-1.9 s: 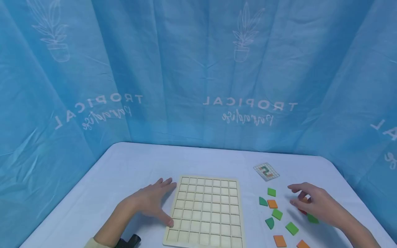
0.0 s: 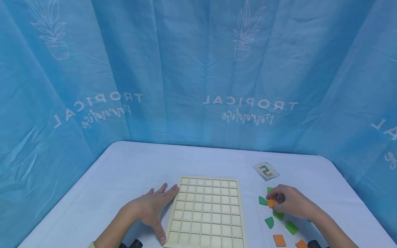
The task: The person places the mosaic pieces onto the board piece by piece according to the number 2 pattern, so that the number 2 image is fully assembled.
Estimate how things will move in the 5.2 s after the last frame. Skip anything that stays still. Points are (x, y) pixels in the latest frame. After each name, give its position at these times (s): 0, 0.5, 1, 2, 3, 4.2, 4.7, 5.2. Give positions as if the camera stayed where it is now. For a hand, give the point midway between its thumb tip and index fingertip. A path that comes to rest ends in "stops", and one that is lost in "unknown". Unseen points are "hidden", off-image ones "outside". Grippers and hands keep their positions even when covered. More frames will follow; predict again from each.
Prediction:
orange square tile: (272, 203) (271, 204) (269, 202) (247, 184) (221, 187) (204, 187) (201, 187) (200, 189)
right hand: (264, 203) (264, 204) (261, 202) (241, 184) (215, 186) (199, 187) (195, 188) (195, 190)

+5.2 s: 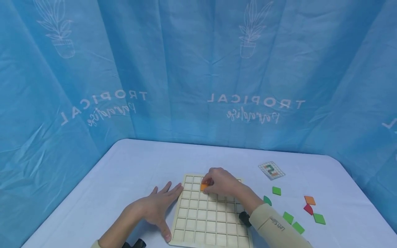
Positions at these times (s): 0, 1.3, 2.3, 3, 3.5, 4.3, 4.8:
right hand: (199, 188) (229, 181) (257, 183) (266, 188) (267, 193) (269, 193) (265, 190)

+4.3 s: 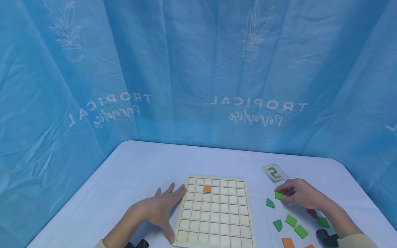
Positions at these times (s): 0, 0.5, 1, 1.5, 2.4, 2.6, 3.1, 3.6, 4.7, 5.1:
light green square tile: (280, 196) (275, 193) (267, 190) (256, 187) (234, 186) (229, 185) (219, 188) (216, 189) stops
right hand: (272, 196) (268, 192) (259, 188) (250, 186) (228, 184) (223, 184) (214, 188) (211, 190) (235, 187) (245, 188)

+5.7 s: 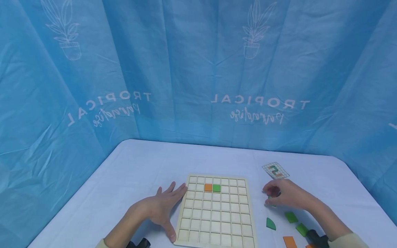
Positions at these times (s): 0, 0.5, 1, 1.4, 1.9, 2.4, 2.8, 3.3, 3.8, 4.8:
dark green quarter-circle tile: (270, 200) (272, 202) (267, 200) (257, 191) (246, 188) (235, 188) (227, 188) stops
right hand: (258, 197) (264, 203) (260, 200) (251, 190) (239, 187) (228, 187) (220, 187) (218, 188) (228, 184) (264, 197)

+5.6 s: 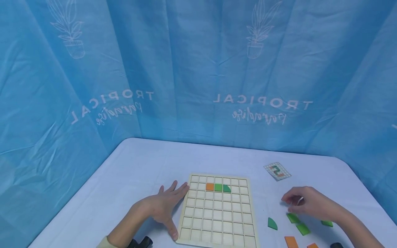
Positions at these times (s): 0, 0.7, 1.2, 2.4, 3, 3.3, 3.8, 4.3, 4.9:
light green square tile: (293, 218) (293, 217) (292, 218) (282, 206) (264, 197) (254, 193) (237, 194) (227, 196) (227, 196)
right hand: (279, 206) (284, 212) (284, 215) (272, 207) (256, 197) (245, 193) (229, 194) (221, 197) (220, 197)

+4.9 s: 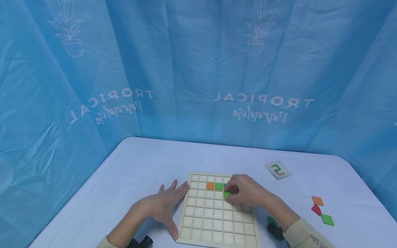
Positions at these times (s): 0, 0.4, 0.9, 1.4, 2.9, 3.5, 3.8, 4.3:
dark green quarter-circle tile: (271, 220) (271, 220) (271, 220) (271, 220) (272, 224) (269, 227) (266, 222) (246, 208)
right hand: (221, 196) (221, 195) (230, 193) (246, 195) (265, 225) (261, 228) (259, 222) (240, 208)

